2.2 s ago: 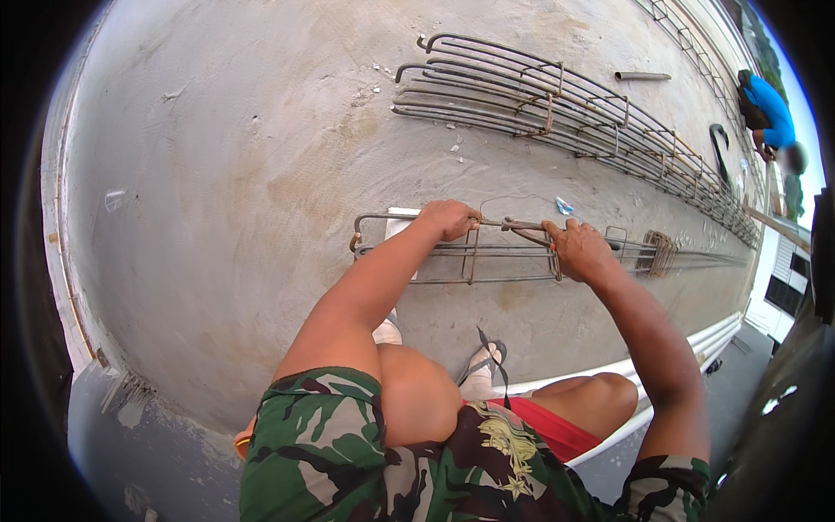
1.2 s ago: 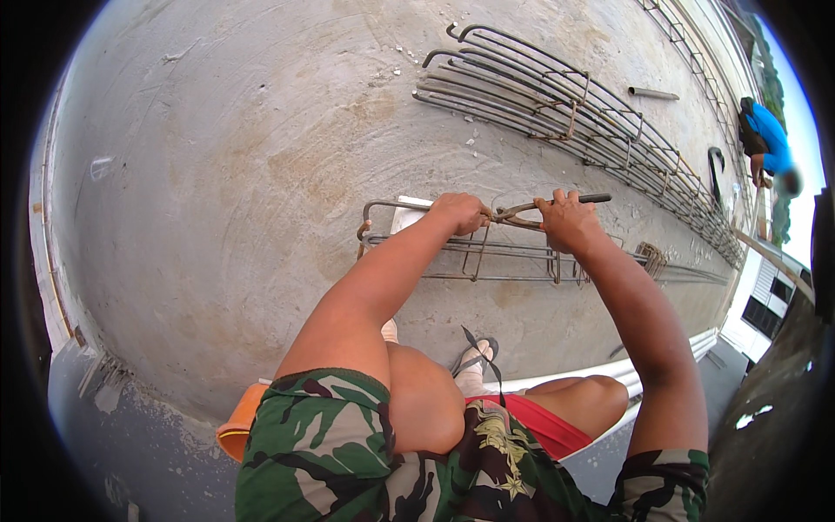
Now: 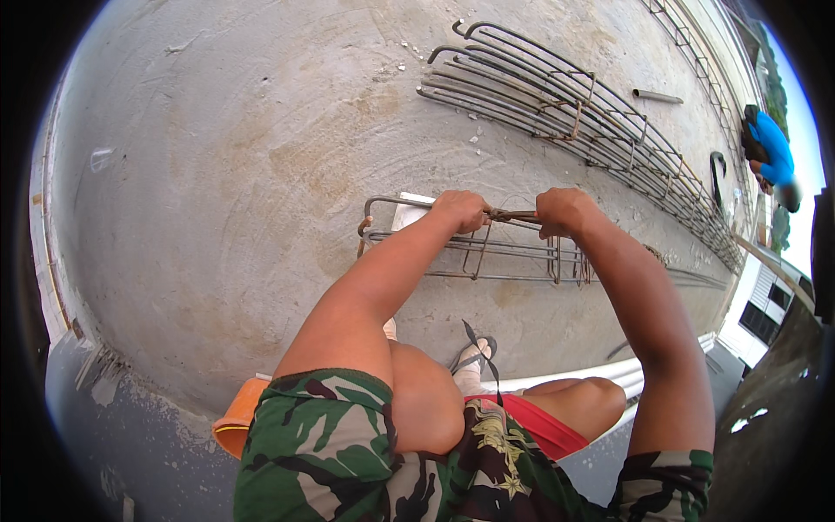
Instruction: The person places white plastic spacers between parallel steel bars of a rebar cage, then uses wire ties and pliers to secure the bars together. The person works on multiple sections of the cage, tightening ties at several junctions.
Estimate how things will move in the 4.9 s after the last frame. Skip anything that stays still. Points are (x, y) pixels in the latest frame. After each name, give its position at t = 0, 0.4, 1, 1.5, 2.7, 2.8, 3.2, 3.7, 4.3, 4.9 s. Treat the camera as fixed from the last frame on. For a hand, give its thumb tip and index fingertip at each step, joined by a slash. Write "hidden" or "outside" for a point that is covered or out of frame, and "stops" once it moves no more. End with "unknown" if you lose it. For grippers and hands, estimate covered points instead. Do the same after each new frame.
steel pincer pliers with black and orange handles: (534, 219) (539, 221) (542, 216) (541, 227) (551, 238) (553, 239) (554, 232) (554, 235) (547, 248) (629, 236)
thin tie wire: (536, 195) (562, 193) (600, 190) (598, 194) hidden hidden hidden hidden hidden (598, 182)
left hand: (488, 221)/(491, 215) (490, 222)/(492, 215) (488, 221)/(490, 217) (488, 222)/(489, 217) (557, 254)/(561, 223) (558, 251)/(558, 223) (557, 257)/(565, 220) (549, 247)/(557, 226) (526, 243)/(534, 243) (613, 210)/(595, 197)
right hand: (549, 230)/(553, 223) (563, 247)/(563, 230) (565, 235)/(571, 217) (570, 235)/(571, 233) (565, 258)/(571, 263) (565, 252)/(573, 251) (565, 247)/(576, 247) (555, 238)/(572, 230) (555, 262)/(569, 256) (610, 260)/(606, 262)

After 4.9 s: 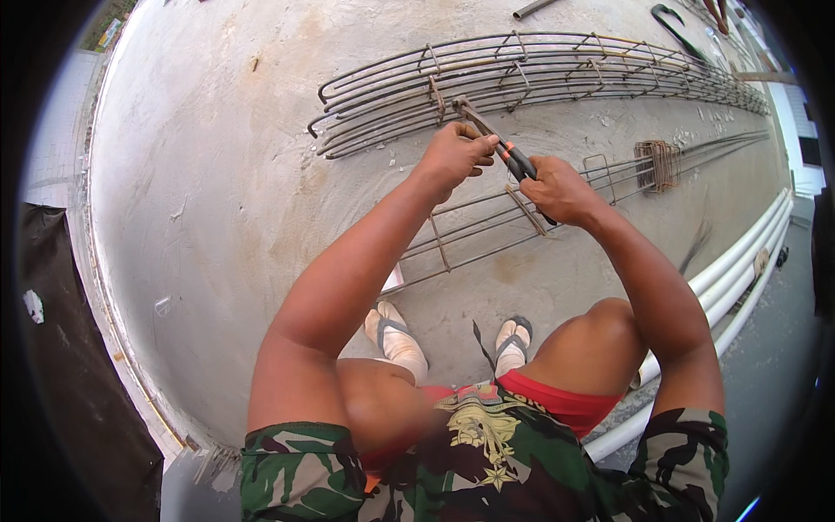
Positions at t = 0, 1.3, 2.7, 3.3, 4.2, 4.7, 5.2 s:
steel pincer pliers with black and orange handles: (506, 151) hidden (563, 285) stops
thin tie wire: (467, 128) hidden (548, 243) (538, 201) (497, 252) stops
rectangular steel stirrup: (526, 211) (505, 213) hidden (539, 230) (488, 217) (493, 215) (494, 221)
left hand: (496, 139)/(482, 140) (415, 268)/(415, 271) (546, 209)/(541, 216) (527, 187)/(518, 181) (492, 254)/(487, 234) (494, 255)/(489, 240) (494, 251)/(492, 247)
right hand: (528, 184)/(534, 189) (512, 235)/(515, 237) (560, 151)/(547, 167) (567, 222)/(552, 216) (503, 258)/(495, 255) (494, 254)/(490, 257) (494, 258)/(493, 258)

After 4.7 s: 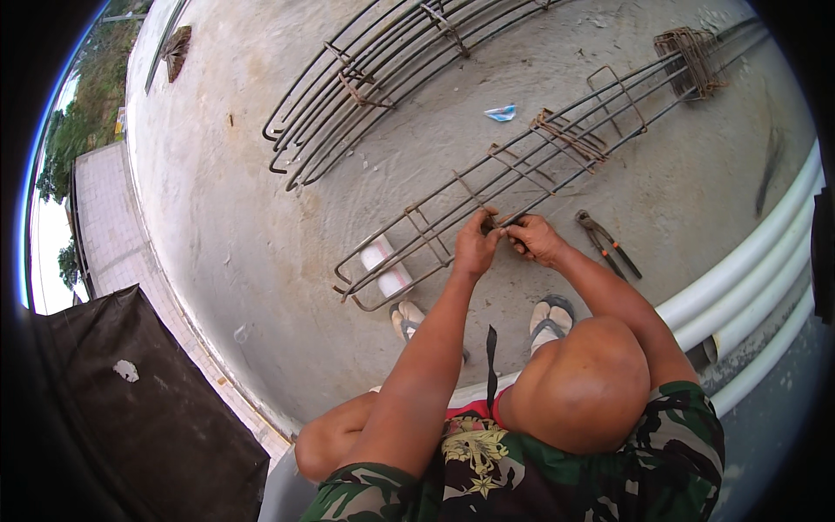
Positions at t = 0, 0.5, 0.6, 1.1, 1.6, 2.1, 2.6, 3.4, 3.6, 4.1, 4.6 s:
rectangular steel stirrup: (474, 193) (468, 204) (468, 204) (468, 204) (468, 204) (468, 204) (468, 204) (468, 204) (468, 204) (476, 212) (484, 209)
left hand: (502, 232)/(494, 214) (502, 228)/(499, 223) (499, 225)/(496, 221) (502, 230)/(500, 227) (496, 248)/(492, 238) (493, 237)/(482, 227) (487, 223)/(481, 217) (482, 226)/(483, 223) (485, 241)/(487, 235) (453, 186)/(444, 184) (464, 178)/(463, 164)

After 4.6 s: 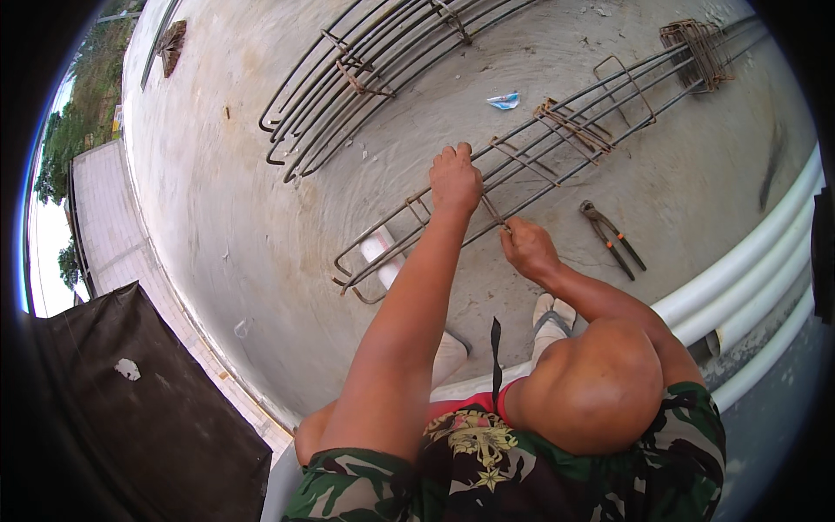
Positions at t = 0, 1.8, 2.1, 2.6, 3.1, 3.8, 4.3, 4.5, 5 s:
steel pincer pliers with black and orange handles: (611, 238) (611, 238) (611, 238) (611, 238) (610, 235) (592, 225) (567, 241) (570, 247) (567, 250)
thin tie wire: (504, 226) (511, 230) (504, 223) (507, 232) (542, 258) (567, 255) (558, 251) (559, 250) (551, 259)
rectangular steel stirrup: (487, 200) (477, 187) stops
left hand: (466, 168)/(465, 153) (501, 220)/(502, 218) (501, 219)/(502, 219) (501, 219)/(503, 219) (501, 217)/(502, 218) (510, 204)/(512, 215) (514, 204)/(514, 215) stops
right hand: (503, 232)/(512, 234) (516, 240)/(518, 241) (511, 229)/(509, 224) (510, 241)/(517, 240) (605, 241)/(620, 226) (609, 245)/(588, 205) (591, 265)/(574, 223) (589, 268)/(572, 226) (580, 271)/(575, 228)

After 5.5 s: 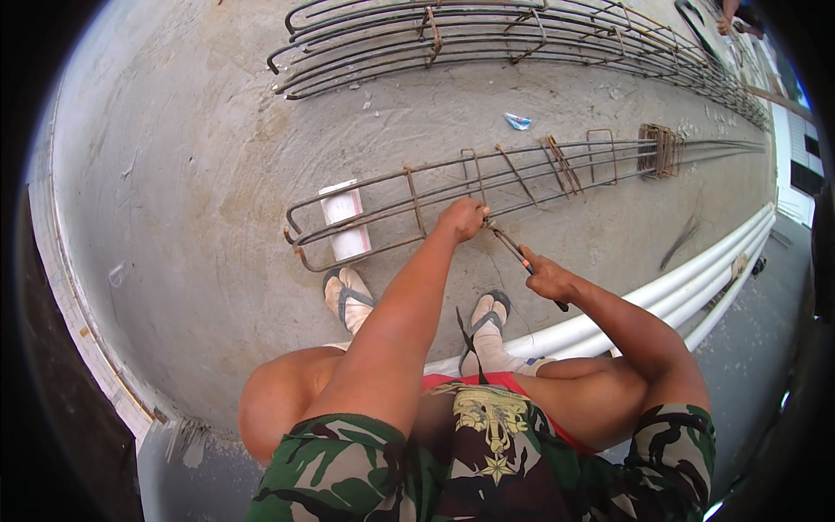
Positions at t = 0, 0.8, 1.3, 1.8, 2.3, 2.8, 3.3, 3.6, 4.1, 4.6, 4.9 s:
steel pincer pliers with black and orange handles: (523, 260) (517, 261) (515, 268) (521, 260) (532, 237) (524, 252) (511, 284) (516, 285) (527, 259) (522, 275) (524, 259)
thin tie wire: (500, 265) (495, 264) (493, 265) (514, 295) (543, 287) hidden hidden hidden hidden hidden hidden
left hand: (485, 210)/(477, 217) (483, 210)/(477, 218) (484, 210)/(475, 216) (487, 211)/(481, 216) (490, 209)/(480, 217) (490, 210)/(481, 216) (493, 233)/(501, 212) (505, 269)/(521, 253) (509, 265)/(518, 259) (516, 263)/(521, 252) (520, 256)/(527, 249)
right hand: (530, 280)/(518, 248) (528, 287)/(521, 251) (516, 281)/(516, 266) (522, 283)/(532, 263) (541, 244)/(547, 228) (524, 262)/(532, 262) (497, 270)/(492, 288) (501, 281)/(502, 288) (551, 258)/(572, 225) (514, 282)/(518, 291) (532, 280)/(544, 262)

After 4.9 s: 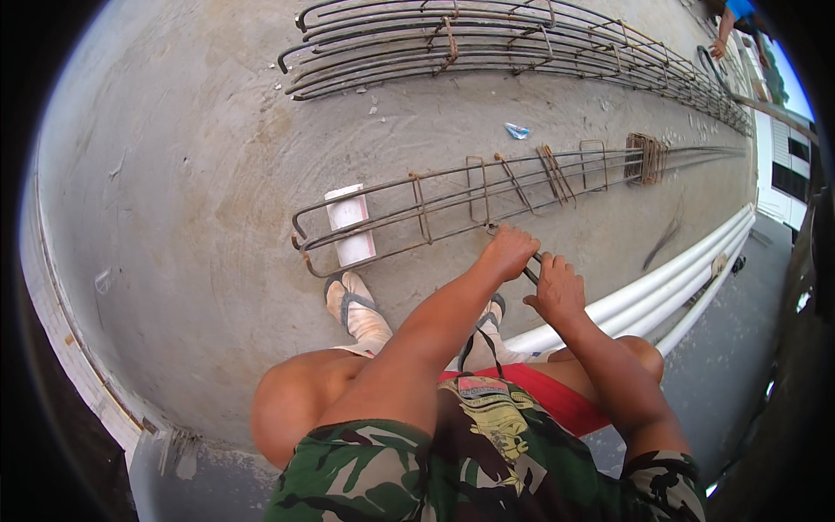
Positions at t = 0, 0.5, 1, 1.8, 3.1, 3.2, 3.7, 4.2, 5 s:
steel pincer pliers with black and orange handles: (527, 264) (532, 276) (529, 275) (496, 238) (510, 234) (512, 235) (461, 282) (476, 266) (476, 266)
thin tie wire: hidden (573, 328) (552, 342) hidden (515, 199) (516, 200) (539, 207) (526, 202) (528, 224)
small bunch of rusty stirrups: (556, 174) (556, 174) (556, 174) (560, 177) (615, 173) stops
left hand: (520, 260)/(528, 254) (523, 270)/(533, 264) (518, 265)/(530, 257) (506, 212)/(502, 217) (512, 216)/(503, 213) (515, 219)/(506, 213) (474, 267)/(463, 264) (495, 225)/(485, 212) (534, 219)/(520, 215)
right hand: (534, 283)/(545, 267) (531, 291)/(535, 290) (534, 296)/(531, 302) (554, 218)/(562, 202) (524, 204)/(510, 199) (524, 204)/(511, 201) (540, 209)/(542, 206) (527, 206)/(529, 208) (535, 236)/(530, 232)

